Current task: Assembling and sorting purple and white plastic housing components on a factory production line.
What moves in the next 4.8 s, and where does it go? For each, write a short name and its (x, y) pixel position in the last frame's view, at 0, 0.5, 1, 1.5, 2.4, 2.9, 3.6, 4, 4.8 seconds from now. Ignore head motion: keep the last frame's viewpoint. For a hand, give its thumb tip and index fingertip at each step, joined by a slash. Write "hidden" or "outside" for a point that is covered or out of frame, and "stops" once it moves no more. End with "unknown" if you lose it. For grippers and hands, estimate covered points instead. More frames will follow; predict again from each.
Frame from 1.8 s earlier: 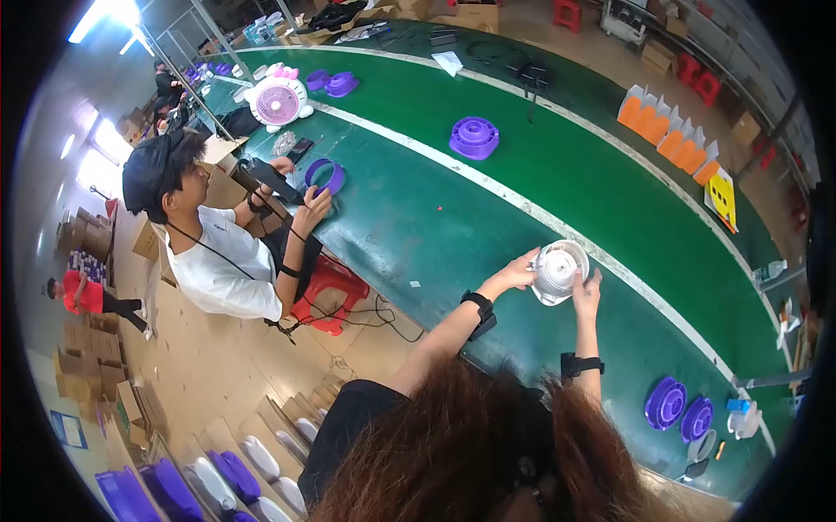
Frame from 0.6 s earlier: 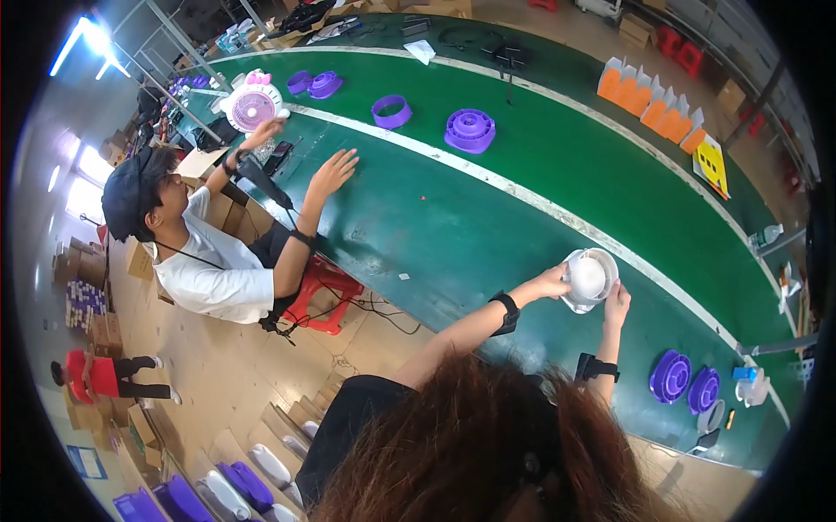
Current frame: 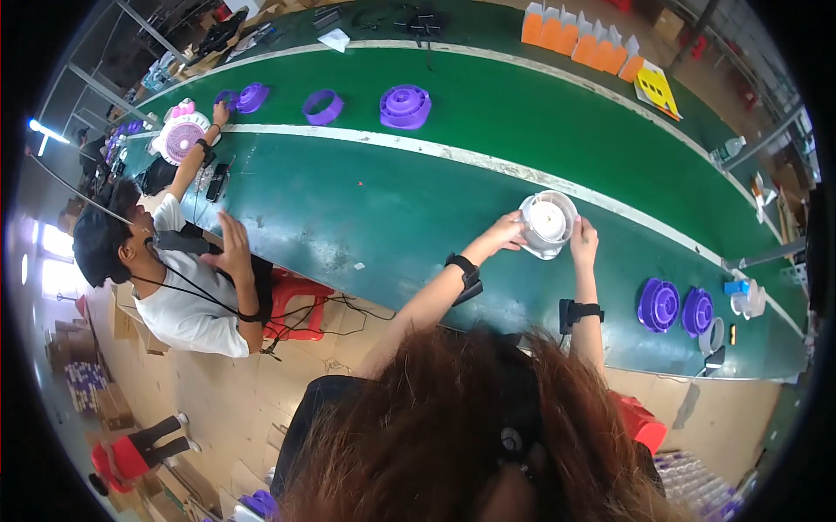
purple housing base: (405, 107) (405, 107) (405, 107) (405, 107) (405, 107) (426, 94) (451, 213) (475, 256) (475, 257)
purple plastic ring: (323, 107) (323, 107) (323, 107) (323, 107) (337, 97) (356, 106) (423, 179) (463, 237) (475, 250)
left hand: (525, 228)/(524, 212) (522, 222)/(527, 214) (527, 226)/(527, 212) (531, 230)/(529, 218) (369, 122)/(356, 111) (375, 137)/(371, 134) (446, 210)/(433, 209) (463, 266)/(450, 262) (477, 282)/(465, 277)
right hand: (579, 217)/(577, 216) (578, 218)/(577, 216) (582, 220)/(573, 224) (582, 220)/(574, 223) (451, 154)/(454, 132) (458, 145)/(461, 136) (479, 235)/(485, 233) (497, 283)/(494, 278) (516, 274)/(511, 269)

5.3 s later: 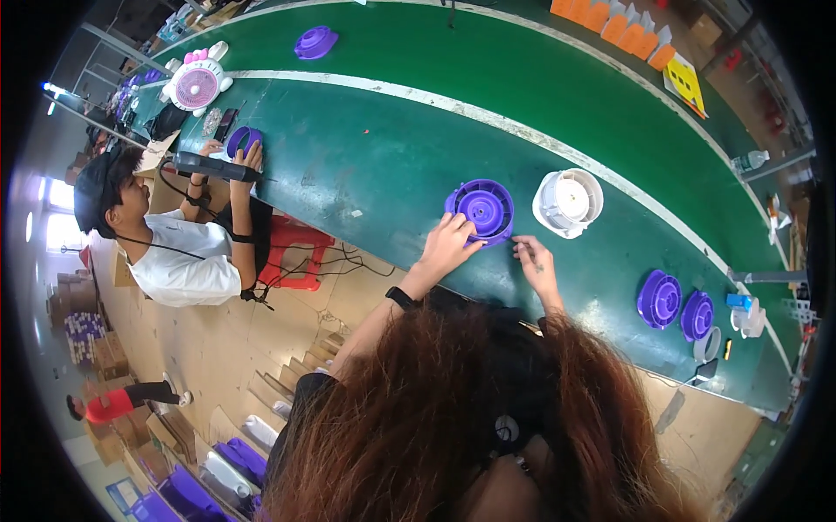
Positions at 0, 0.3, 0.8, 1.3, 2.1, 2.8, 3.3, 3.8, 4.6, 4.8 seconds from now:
white plastic housing assembly: (568, 202) (568, 202) (568, 202) (568, 202) (569, 207) (566, 198) (572, 200) (576, 203) (465, 232) (340, 298)
purple housing base: (481, 214) (479, 214) (480, 217) (479, 192) (470, 182) (435, 179) (434, 171) (433, 165) (345, 306) (285, 430)
purple plastic ring: (481, 209) (480, 208) (482, 210) (480, 183) (469, 170) (429, 168) (426, 159) (425, 151) (315, 299) (245, 436)
left hand: (480, 243)/(471, 235) (478, 244)/(470, 232) (460, 248)/(454, 237) (442, 199)/(433, 192) (500, 190)/(504, 186) (446, 208)/(440, 212) (433, 200)/(425, 201) (438, 195)/(429, 192) (356, 350)/(344, 333) (325, 472)/(299, 455)
right hand: (521, 245)/(516, 240) (524, 245)/(520, 240) (582, 243)/(588, 233) (576, 238)/(583, 232) (578, 238)/(581, 228) (568, 230)/(572, 220) (573, 230)/(576, 221) (574, 227)/(577, 222) (516, 222)/(503, 205) (413, 250)/(399, 241)

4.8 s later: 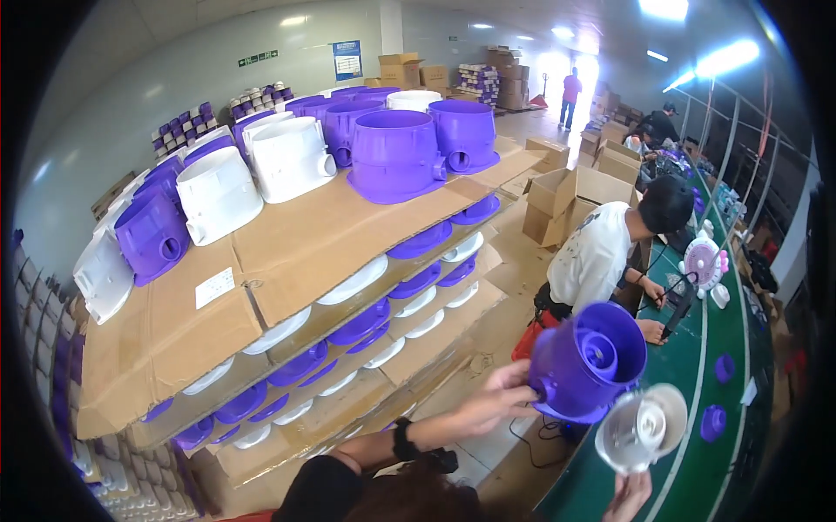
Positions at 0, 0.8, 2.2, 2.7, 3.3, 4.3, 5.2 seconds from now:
white plastic housing assembly: (641, 428) (465, 216) (314, 206) (313, 197) (305, 197) (304, 189) (304, 189)
purple housing base: (583, 375) (238, 315) (202, 286) (209, 271) (232, 260) (232, 260) hidden
purple plastic ring: (602, 347) (212, 236) (187, 228) (196, 217) (204, 215) (204, 215) hidden
left hand: (537, 392)/(547, 372) (194, 367)/(200, 334) (189, 320)/(197, 301) (196, 306)/(188, 274) (179, 333)/(160, 297) (499, 432)/(509, 428) (617, 469)/(622, 459)
right hand: (642, 468)/(643, 459) (540, 243)/(516, 238) (380, 214)/(385, 210) (374, 206)/(382, 207) (369, 216)/(371, 209) (584, 495)/(585, 493) outside

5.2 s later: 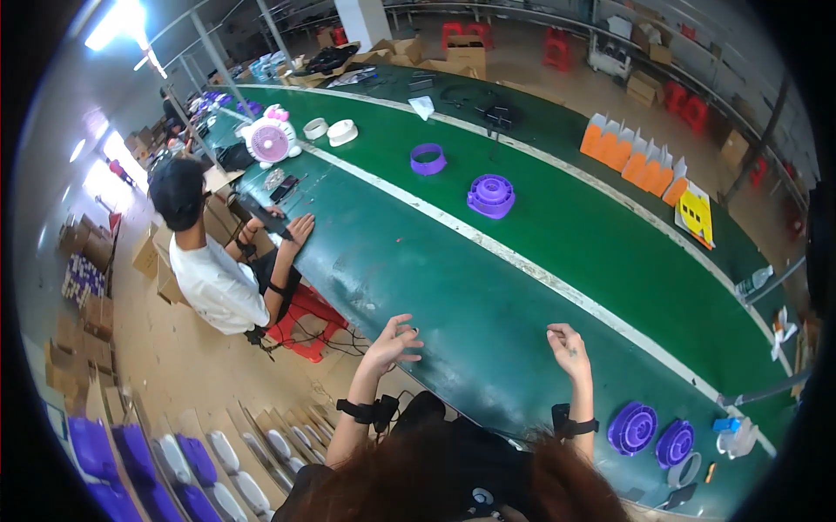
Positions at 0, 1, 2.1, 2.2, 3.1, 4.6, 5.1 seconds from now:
purple housing base: (491, 196) (499, 197) (475, 328) (475, 335) (485, 334) (479, 338) (474, 329)
purple plastic ring: (427, 159) (443, 174) (481, 309) (482, 316) (487, 324) (493, 328) (483, 327)
left hand: (415, 331)/(409, 316) (449, 198)/(452, 184) (474, 336)/(473, 321) (476, 344)/(476, 331) (486, 343)/(485, 325) (473, 320)/(473, 306) (460, 320)/(463, 307)
right hand: (551, 333)/(552, 328) (506, 236)/(510, 224) (495, 351)/(497, 346) (497, 360)/(498, 353) (511, 335)/(523, 329) (511, 333)/(517, 333) (501, 330)/(507, 329)

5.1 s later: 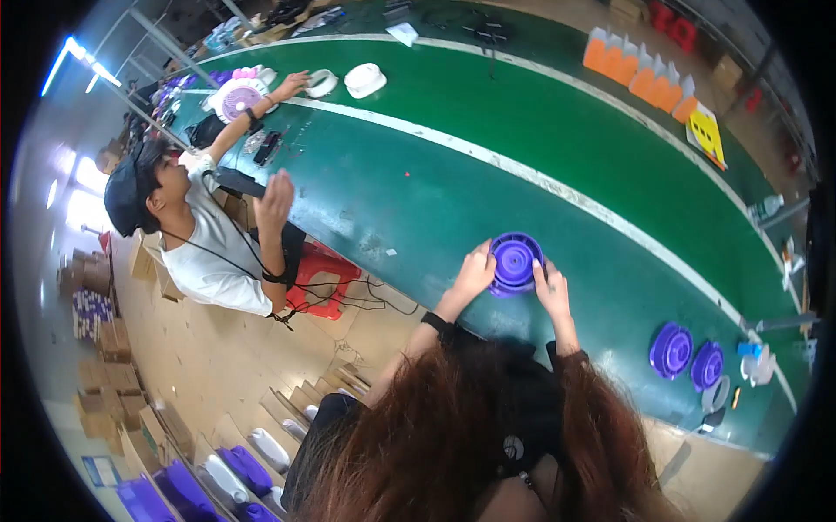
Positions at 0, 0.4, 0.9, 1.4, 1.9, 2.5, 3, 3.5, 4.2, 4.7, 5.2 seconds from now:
purple housing base: (513, 266) (512, 269) (512, 268) (507, 264) (511, 257) (571, 258) (460, 305) outside hidden hidden hidden
purple plastic ring: (515, 260) (513, 263) (512, 262) (508, 258) (516, 250) (582, 251) (472, 290) outside hidden hidden hidden
left hand: (491, 255)/(490, 241) (491, 256)/(490, 241) (491, 252)/(491, 239) (493, 252)/(488, 240) (484, 241)/(484, 239) (525, 226)/(531, 229) (424, 294)/(436, 279) (333, 503)/(320, 487) unknown
right hand: (538, 262)/(541, 259) (539, 264)/(543, 260) (539, 262)/(544, 256) (543, 261)/(542, 261) (541, 259)/(534, 266) (596, 270)/(587, 274) (531, 236)/(514, 234) (390, 405)/(372, 400) outside unknown

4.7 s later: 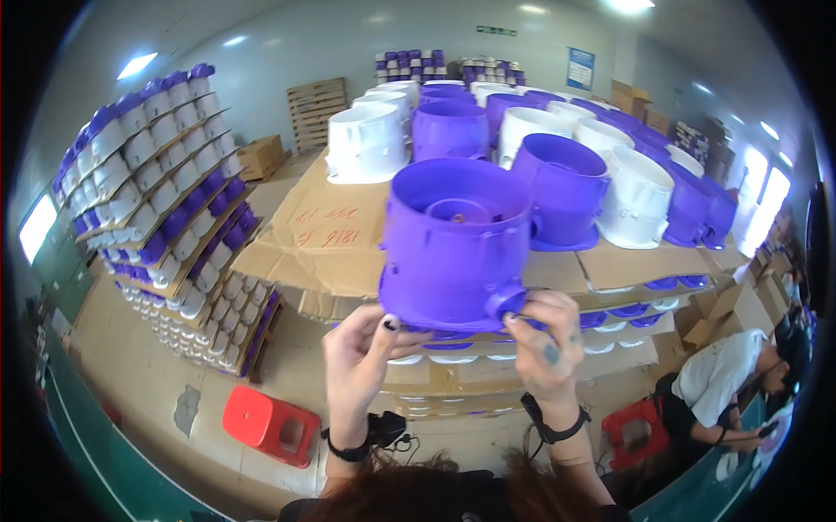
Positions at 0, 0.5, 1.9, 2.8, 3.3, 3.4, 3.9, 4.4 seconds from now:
purple housing base: (455, 277) (463, 248) (519, 216) hidden hidden hidden hidden hidden
purple plastic ring: (460, 209) (461, 197) (521, 167) hidden hidden hidden hidden hidden
left hand: (383, 316)/(395, 309) (431, 340)/(430, 303) (554, 375)/(573, 347) (602, 520)/outside outside outside unknown
right hand: (514, 325)/(509, 319) (485, 315)/(486, 294) (622, 419)/(630, 405) outside outside outside outside unknown

